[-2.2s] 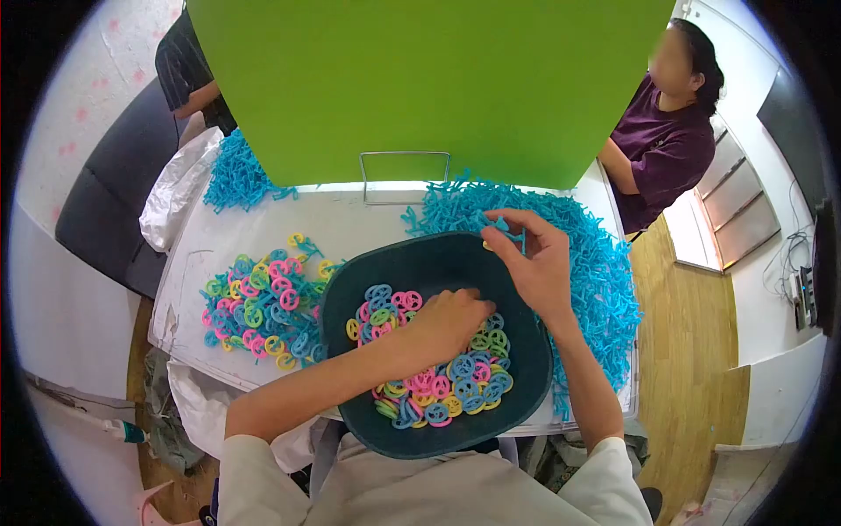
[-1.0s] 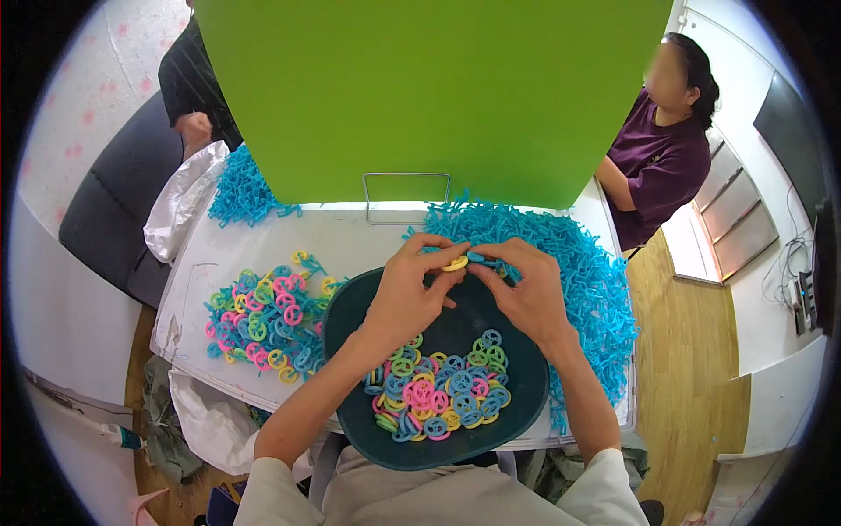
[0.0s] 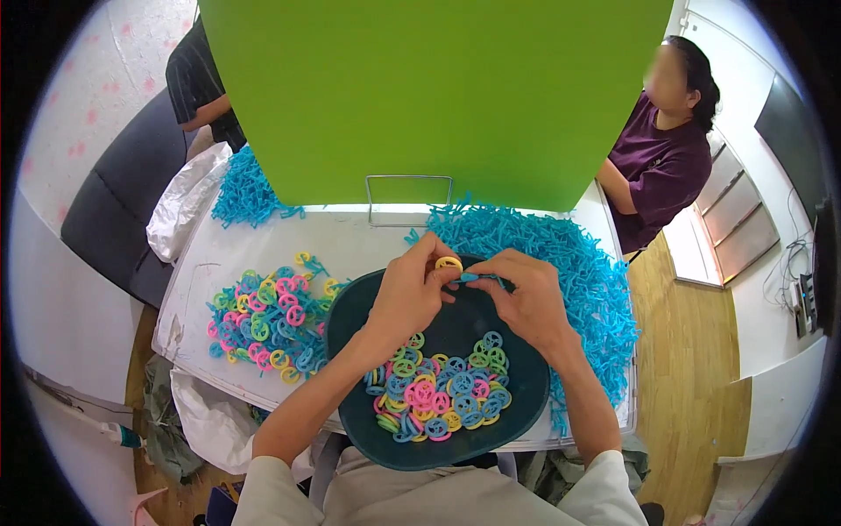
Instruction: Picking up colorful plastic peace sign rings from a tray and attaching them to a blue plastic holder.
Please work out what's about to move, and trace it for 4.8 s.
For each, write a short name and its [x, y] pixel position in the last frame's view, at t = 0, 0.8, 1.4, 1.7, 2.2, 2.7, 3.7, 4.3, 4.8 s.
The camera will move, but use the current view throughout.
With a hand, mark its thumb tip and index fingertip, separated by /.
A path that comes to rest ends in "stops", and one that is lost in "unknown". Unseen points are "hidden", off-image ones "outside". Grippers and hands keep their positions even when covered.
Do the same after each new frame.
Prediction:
blue plastic holder: [474, 277] [481, 269] [486, 263] [482, 257] hidden hidden hidden hidden hidden
yellow peace sign ring: [448, 267] [463, 268] [463, 258] [458, 259] hidden hidden hidden hidden hidden
pink peace sign ring: hidden hidden hidden hidden hidden hidden [467, 246] [480, 268] [462, 259]
left hand: [454, 267]/[453, 263] [450, 264]/[457, 264] [454, 258]/[461, 255] [461, 266]/[466, 250] [267, 271]/[271, 276] [408, 323]/[420, 313] [469, 241]/[472, 238] [470, 265]/[477, 261] [465, 254]/[463, 255]
right hand: [478, 284]/[476, 272] [480, 278]/[480, 270] [481, 267]/[485, 263] [487, 265]/[490, 252] [533, 277]/[532, 262] [547, 251]/[549, 248] [505, 256]/[504, 237] [493, 250]/[485, 238] [494, 260]/[491, 248]

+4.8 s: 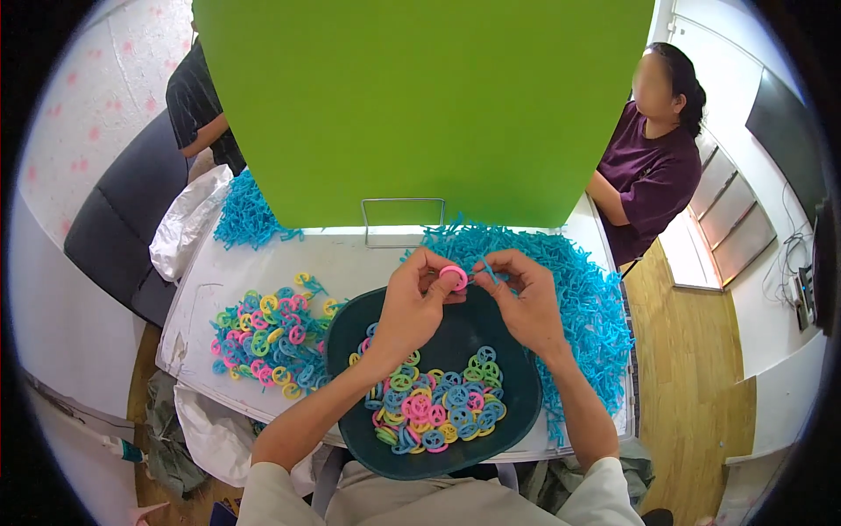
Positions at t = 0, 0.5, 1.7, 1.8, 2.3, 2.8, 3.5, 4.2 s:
blue plastic holder: [486, 271] [480, 274] [474, 287] [471, 287] [447, 303] [449, 280] [462, 281] [463, 286]
pink peace sign ring: [453, 277] [449, 279] [459, 270] [458, 270] [452, 312] [464, 299] [479, 290] [464, 297]
left hand: [456, 273]/[455, 273] [447, 277]/[449, 277] [453, 271]/[453, 264] [451, 271]/[453, 263] [438, 291]/[444, 282] [397, 336]/[407, 325] [429, 280]/[432, 282] [434, 279]/[436, 283]
right hand: [484, 278]/[481, 266] [471, 283]/[478, 253] [472, 275]/[471, 275] [472, 275]/[472, 273] [469, 297]/[461, 274] [466, 287]/[469, 273] [462, 293]/[463, 280] [466, 293]/[466, 288]

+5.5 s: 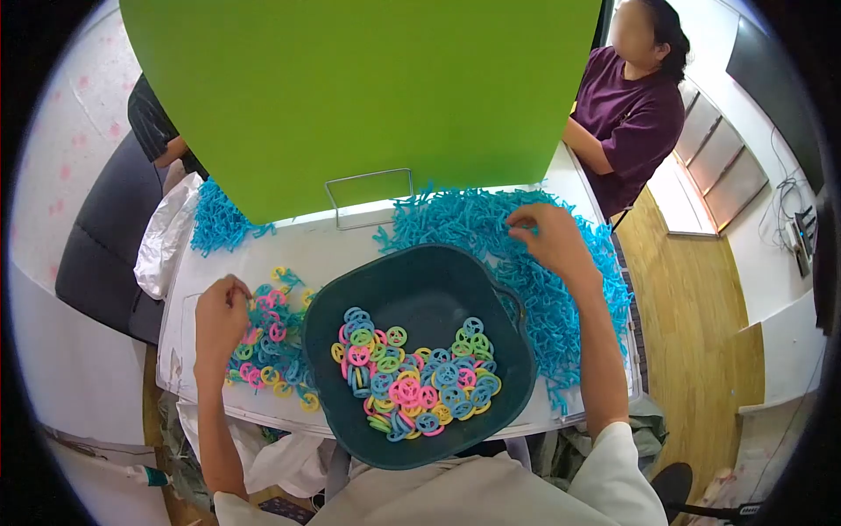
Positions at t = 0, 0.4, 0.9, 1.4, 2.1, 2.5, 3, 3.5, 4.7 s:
clump of blue plastic holders: hidden [390, 241] [389, 240] [419, 230] hidden hidden hidden hidden hidden
blue plastic holder: hidden hidden hidden hidden [486, 204] [476, 231] [462, 238] [451, 245] [445, 259]
left hand: [238, 298]/[246, 299] [360, 251]/[361, 235] [376, 244]/[378, 230] [391, 236]/[411, 218] [431, 221]/[441, 199] [396, 343]/[401, 331] [427, 252]/[423, 248] [412, 255]/[413, 251] [414, 249]/[419, 225]
right hand: [516, 230]/[516, 221] [502, 252]/[504, 241] [481, 232]/[482, 226] [438, 249]/[438, 216] [470, 220]/[475, 214] [467, 233]/[469, 215] [460, 238]/[458, 225] [437, 255]/[436, 236] [443, 252]/[441, 242]

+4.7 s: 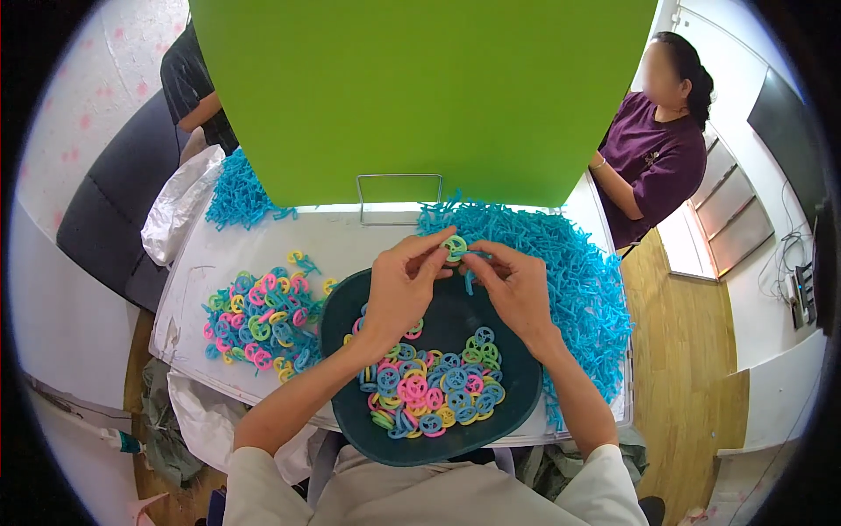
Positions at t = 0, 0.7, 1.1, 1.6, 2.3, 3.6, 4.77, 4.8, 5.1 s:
blue plastic holder: [470, 266] [469, 270] [455, 289] [452, 255] [455, 265] [473, 257] [471, 255] [471, 255] [452, 271]
green peace sign ring: [453, 247] [452, 256] [468, 295] [472, 275] [476, 265] hidden hidden hidden [457, 298]
green peace sign ring: hidden hidden [413, 323] [426, 280] [427, 263] [450, 260] [446, 261] [445, 262] [422, 268]
left hand: [445, 252]/[452, 230] [447, 257]/[456, 241] [443, 274]/[453, 269] [426, 276]/[425, 263] [424, 252]/[425, 256] [438, 262]/[447, 248] [439, 258]/[443, 249] [435, 258]/[439, 248] [425, 277]/[429, 258]
right hand: [471, 259]/[469, 249] [471, 264]/[471, 255] [472, 279]/[465, 263] [466, 263]/[470, 252] [461, 270]/[460, 259] [467, 267]/[471, 267] [468, 260]/[470, 259] [467, 261]/[471, 259] [451, 284]/[441, 275]

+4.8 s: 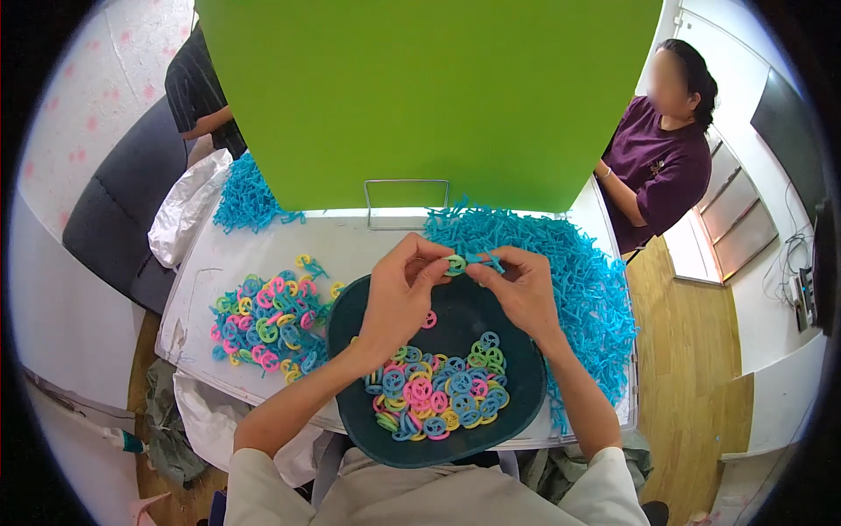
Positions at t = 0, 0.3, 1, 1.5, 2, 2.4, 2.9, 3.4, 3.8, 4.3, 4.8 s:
blue plastic holder: [478, 259] [460, 274] hidden hidden hidden hidden hidden hidden hidden hidden hidden
green peace sign ring: [453, 266] [431, 271] hidden hidden hidden hidden hidden hidden hidden hidden hidden
pink peace sign ring: [428, 320] [428, 320] [428, 320] [438, 294] [449, 261] [443, 265] [444, 258] [451, 269] [450, 270] [449, 270] [459, 266]
blue plastic holder: hidden hidden hidden [529, 237] [484, 259] [469, 264] [469, 273] [469, 280] stops
left hand: [443, 262]/[447, 251] [433, 280]/[437, 262] [280, 264]/[286, 253] [424, 323]/[434, 312] [456, 258]/[452, 255] [447, 260]/[441, 262] [448, 255]/[445, 250] [444, 261]/[457, 249] [442, 264]/[452, 253] [444, 262]/[450, 253] [453, 267]/[461, 262]
right hand: [474, 265]/[478, 263] [459, 287]/[449, 278] [541, 258]/[551, 244] [522, 228]/[514, 227] [472, 266]/[473, 259] [464, 268]/[465, 260] [468, 268]/[468, 243] [463, 271]/[465, 262] [463, 271]/[464, 269] [465, 274]/[468, 263] [467, 299]/[460, 267]

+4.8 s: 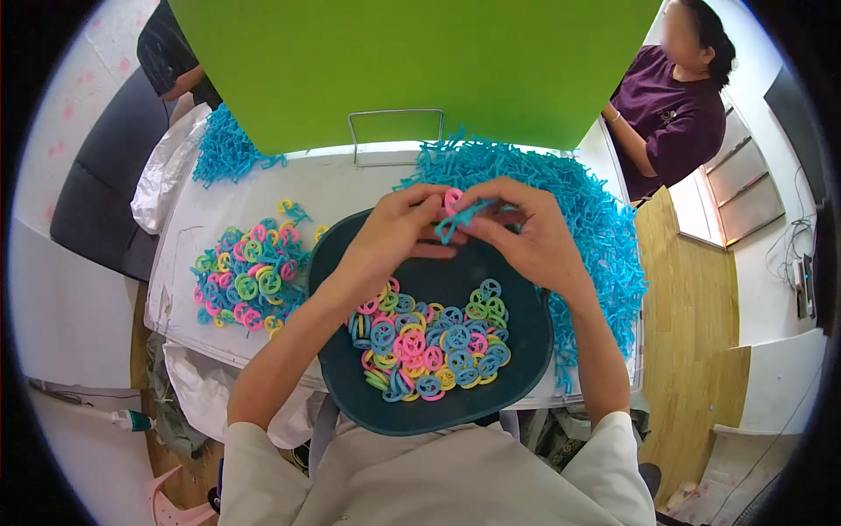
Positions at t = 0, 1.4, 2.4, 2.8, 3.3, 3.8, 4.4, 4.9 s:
pink peace sign ring: [453, 201] hidden [477, 238] [465, 231] hidden hidden hidden hidden
pink peace sign ring: hidden [423, 216] [448, 208] [425, 207] hidden hidden hidden hidden
blue plastic holder: hidden hidden hidden hidden hidden hidden [487, 183] [519, 201]
green peace sign ring: hidden [430, 262] [430, 262] [430, 262] [430, 262] [430, 262] [430, 262] [449, 239]
left hand: [447, 203]/[457, 198] [422, 207]/[420, 211] [433, 208]/[445, 199] [427, 206]/[434, 193] [254, 217]/[260, 208] [398, 199]/[406, 182] [465, 217]/[466, 205] [439, 248]/[453, 231]
right hand: [464, 240]/[455, 204] [466, 230]/[454, 217] [471, 205]/[459, 207] [465, 210]/[464, 201] [483, 205]/[480, 192] [471, 239]/[467, 222] [481, 199]/[484, 179] [504, 179]/[497, 177]

